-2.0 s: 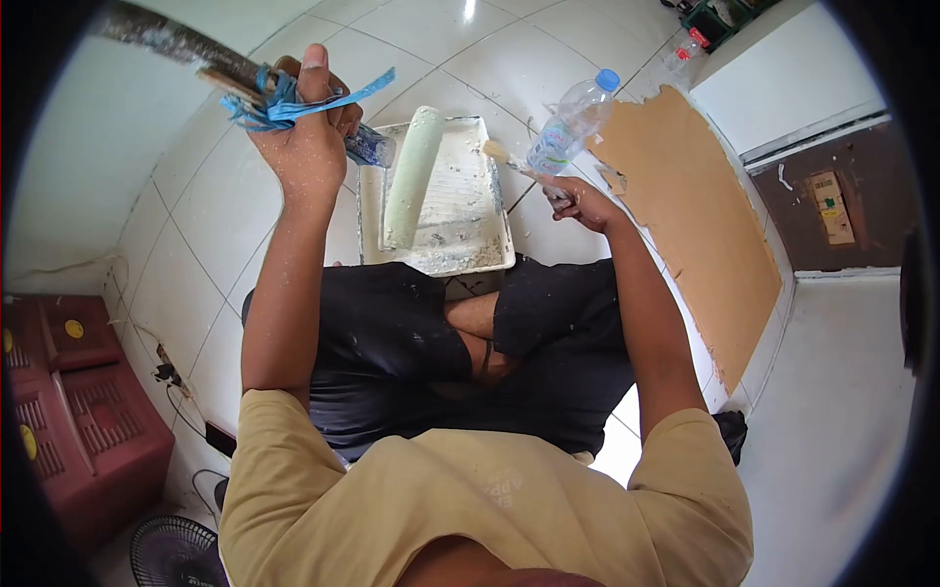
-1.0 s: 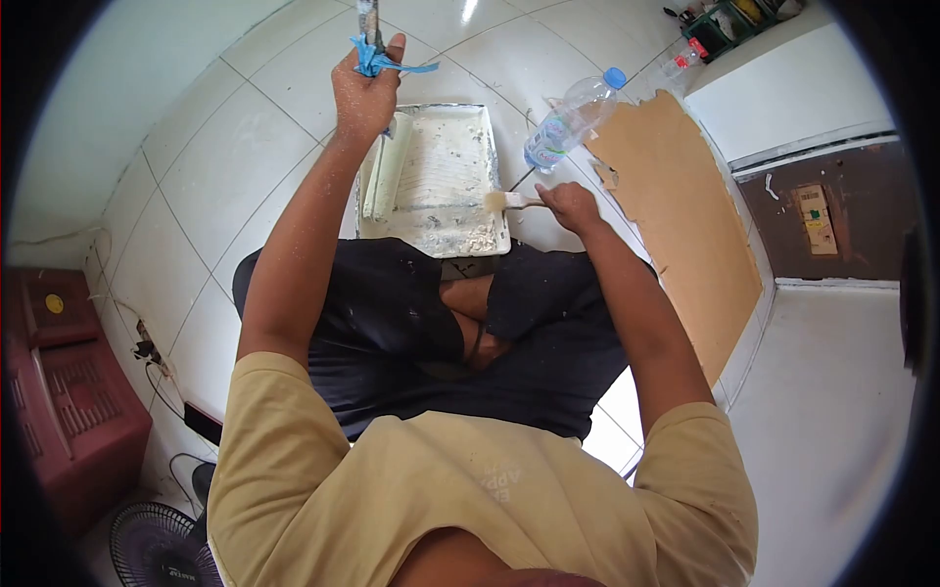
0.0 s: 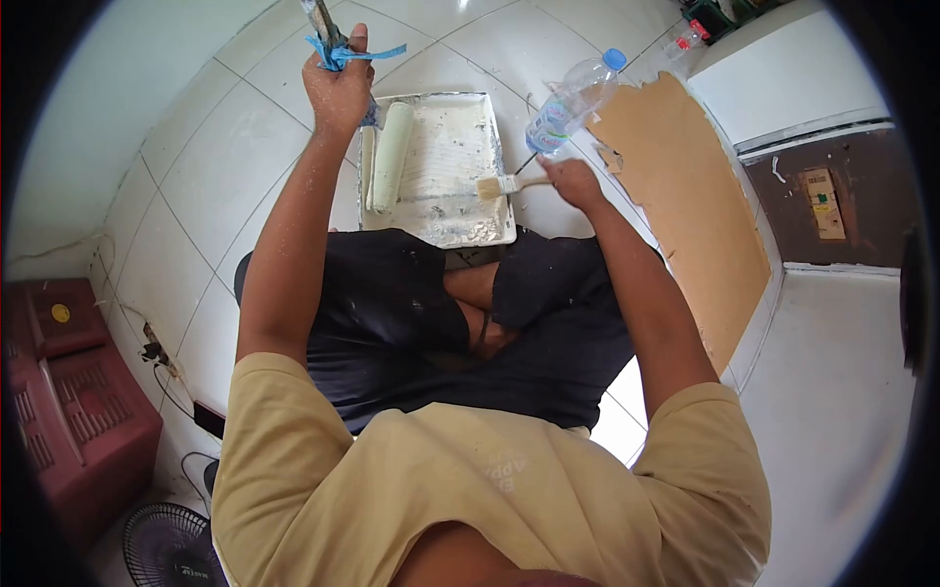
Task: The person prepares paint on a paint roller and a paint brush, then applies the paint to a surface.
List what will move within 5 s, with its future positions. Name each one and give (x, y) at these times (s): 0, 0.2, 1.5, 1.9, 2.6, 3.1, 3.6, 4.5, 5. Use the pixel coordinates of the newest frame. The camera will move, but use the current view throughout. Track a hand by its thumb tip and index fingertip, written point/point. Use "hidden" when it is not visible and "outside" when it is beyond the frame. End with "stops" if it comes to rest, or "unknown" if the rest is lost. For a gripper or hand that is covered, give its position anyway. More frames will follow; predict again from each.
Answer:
paint roller on a long pole: (333, 48) (331, 50) (299, 43) (299, 46) (347, 55) (342, 55) (351, 60) (365, 65) (339, 65)
wooden-handled paint brush: (517, 183) (521, 185) (514, 176) (515, 176) (518, 179) (503, 184) (509, 208) (528, 160) (520, 182)
left hand: (365, 32)/(363, 64) (365, 31)/(356, 61) (340, 13)/(333, 52) (341, 11)/(337, 55) (380, 39)/(372, 74) (373, 39)/(367, 71) (387, 39)/(377, 77) (399, 51)/(393, 86) (377, 41)/(365, 73)
right hand: (543, 164)/(553, 176) (540, 159)/(558, 179) (524, 176)/(546, 199) (525, 176)/(543, 195) (535, 176)/(548, 190) (531, 194)/(535, 189) (533, 216)/(536, 217) (547, 166)/(554, 181) (542, 187)/(542, 185)

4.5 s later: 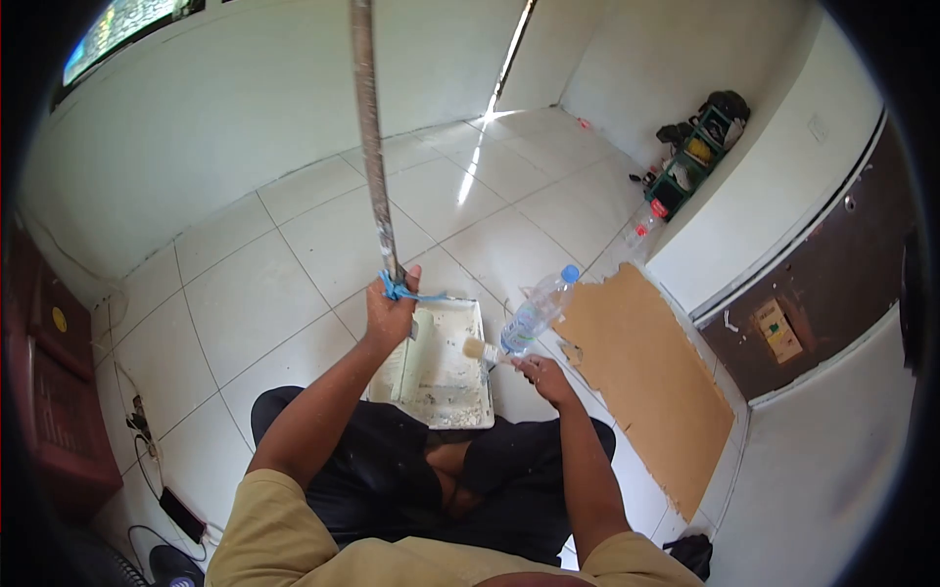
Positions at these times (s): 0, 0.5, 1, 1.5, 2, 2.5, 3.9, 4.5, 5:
paint roller on a long pole: (394, 274) (379, 273) (366, 275) (400, 262) (368, 255) (383, 253) (386, 257) (396, 269) (399, 279)
wooden-handled paint brush: (501, 358) (493, 376) (491, 380) (526, 371) (495, 371) (496, 401) (511, 387) (498, 393) (506, 368)
left hand: (418, 269)/(410, 295) (407, 262)/(395, 284) (406, 259)/(390, 283) (423, 259)/(413, 279) (388, 251)/(383, 277) (402, 254)/(389, 279) (406, 253)/(397, 284) (416, 260)/(402, 290) (424, 275)/(412, 299)
right hand: (515, 363)/(520, 375) (510, 380)/(510, 378) (506, 381)/(506, 378) (540, 376)/(535, 382) (511, 378)/(520, 368) (510, 402)/(518, 395) (537, 377)/(541, 385) (516, 394)/(525, 391) (537, 364)/(541, 376)

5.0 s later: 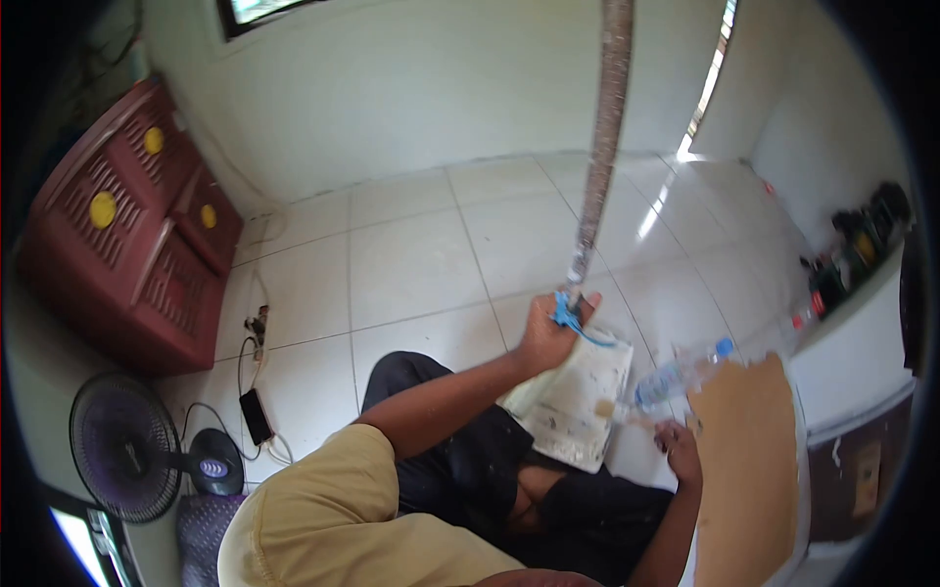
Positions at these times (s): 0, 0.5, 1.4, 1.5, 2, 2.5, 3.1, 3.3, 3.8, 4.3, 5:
paint roller on a long pole: (571, 296) (579, 303) (565, 286) (569, 286) (565, 276) (539, 279) (566, 265) (567, 276) (541, 272) (564, 256) (552, 275)
wooden-handled paint brush: (632, 418) (618, 422) (637, 395) (635, 391) (651, 349) (626, 370) (659, 356) (643, 363) (623, 372) (655, 361) (629, 384)
white paint tray: (573, 396) (573, 396) (573, 396) (573, 396) (550, 377) stops
left hand: (596, 301)/(577, 319) (600, 310)/(577, 326) (587, 287)/(569, 306) (591, 289)/(571, 306) (584, 285)/(561, 299) (571, 277)/(555, 288) (587, 272)/(569, 289) (588, 279)/(568, 294) (579, 262)/(562, 288) (587, 261)/(574, 279) (582, 265)/(565, 290)
right hand: (660, 426)/(659, 439) (642, 428)/(642, 441) (634, 408)/(643, 401) (629, 407)/(638, 400) (659, 379)/(648, 376) (636, 387)/(632, 389) (641, 387)/(648, 382) (640, 388)/(646, 391) (626, 390)/(632, 395) (639, 392)/(644, 394) (632, 397)/(638, 400)

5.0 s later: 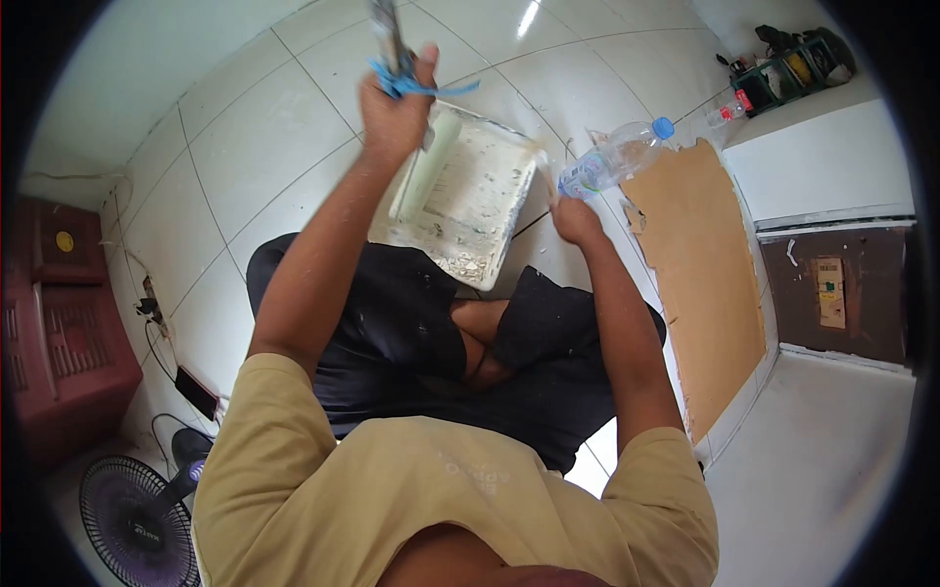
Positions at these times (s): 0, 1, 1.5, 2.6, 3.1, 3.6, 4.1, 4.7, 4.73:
paint roller on a long pole: (398, 70) (408, 55) (448, 63) (401, 62) (427, 64) (417, 63) stops
wooden-handled paint brush: (549, 182) (550, 178) (543, 188) (556, 155) (574, 132) (585, 128) (565, 171) (573, 180) (555, 180)
left hand: (438, 45)/(423, 84) (441, 44)/(430, 80) (474, 60)/(453, 93) (442, 58)/(429, 83) (462, 61)/(444, 88) (451, 56)/(434, 79) (460, 54)/(443, 85) (455, 51)/(438, 81) (454, 50)/(437, 80)
right hand: (557, 196)/(565, 197) (579, 180)/(582, 203) (562, 191)/(570, 215) (556, 189)/(561, 197) (568, 175)/(574, 179) (576, 168)/(581, 172) (580, 172)/(580, 197) (586, 180)/(586, 203) (579, 188)/(583, 210)

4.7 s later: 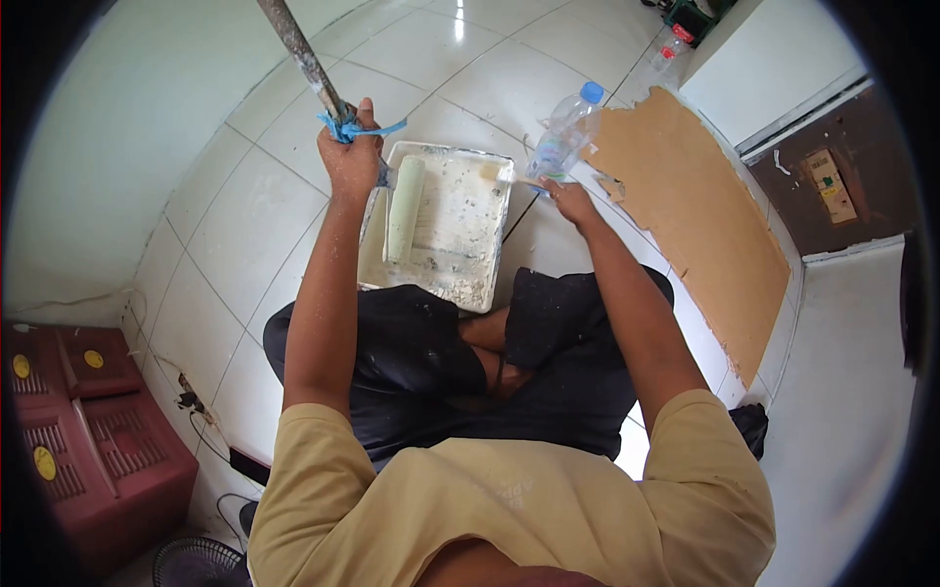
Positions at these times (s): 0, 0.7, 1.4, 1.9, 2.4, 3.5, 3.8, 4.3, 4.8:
paint roller on a long pole: (342, 119) (388, 112) (321, 113) (362, 110) (337, 115) (350, 118) stops
wooden-handled paint brush: (519, 179) (530, 186) (518, 162) (533, 188) (511, 179) (558, 105) (521, 173) (528, 175) (519, 174)
left hand: (369, 100)/(365, 131) (407, 108)/(395, 135) (356, 89)/(351, 123) (391, 100)/(383, 127) (365, 97)/(361, 126) (375, 96)/(370, 126) (369, 99)/(367, 129) (372, 101)/(369, 128) (379, 100)/(375, 129)
right hand: (543, 178)/(555, 198) (546, 175)/(557, 197) (543, 167)/(547, 192) (552, 180)/(557, 198) (526, 205)/(536, 207) (549, 152)/(546, 163) (535, 201)/(544, 200) stops

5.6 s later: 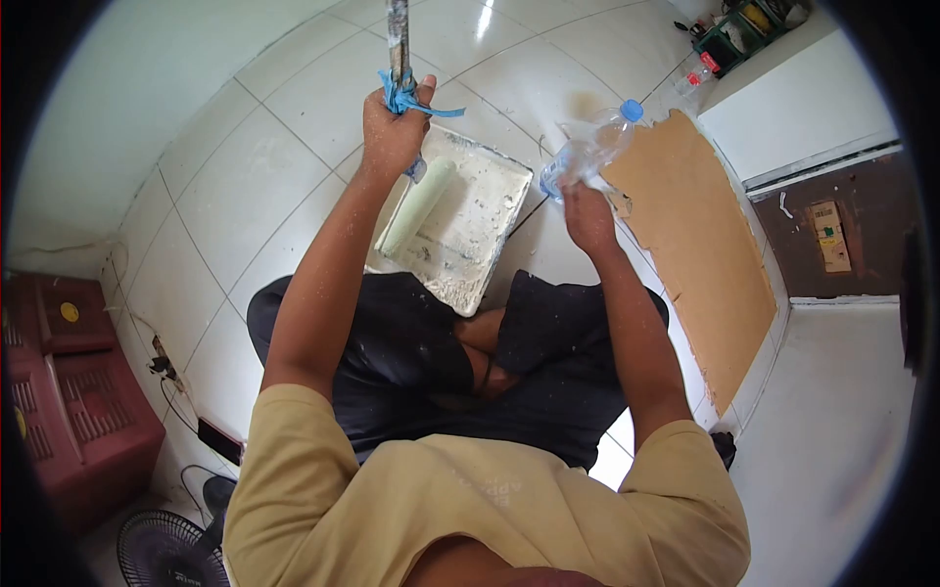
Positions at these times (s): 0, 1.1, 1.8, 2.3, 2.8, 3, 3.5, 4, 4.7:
paint roller on a long pole: (399, 85) (398, 90) (361, 86) (374, 88) (366, 92) (353, 85) (459, 92) (466, 107) (457, 116)
wooden-handled paint brush: (580, 144) (589, 152) (535, 160) (531, 154) (524, 161) (531, 152) (562, 130) (584, 156) (525, 191)
white paint tray: (451, 217) (445, 220) (414, 211) stops
left hand: (431, 82)/(415, 108) (425, 85)/(413, 110) (392, 84)/(379, 108) (401, 91)/(382, 115) (397, 89)/(382, 119) (397, 76)/(384, 104) (486, 92)/(470, 116) (491, 111)/(475, 135) (490, 109)/(472, 137)
right hand: (563, 194)/(571, 199) (561, 188)/(568, 193) (546, 210)/(556, 213) (547, 202)/(554, 204) (539, 200)/(549, 207) (545, 188)/(553, 198) (564, 176)/(565, 184) (541, 202)/(545, 204) (528, 212)/(536, 231)

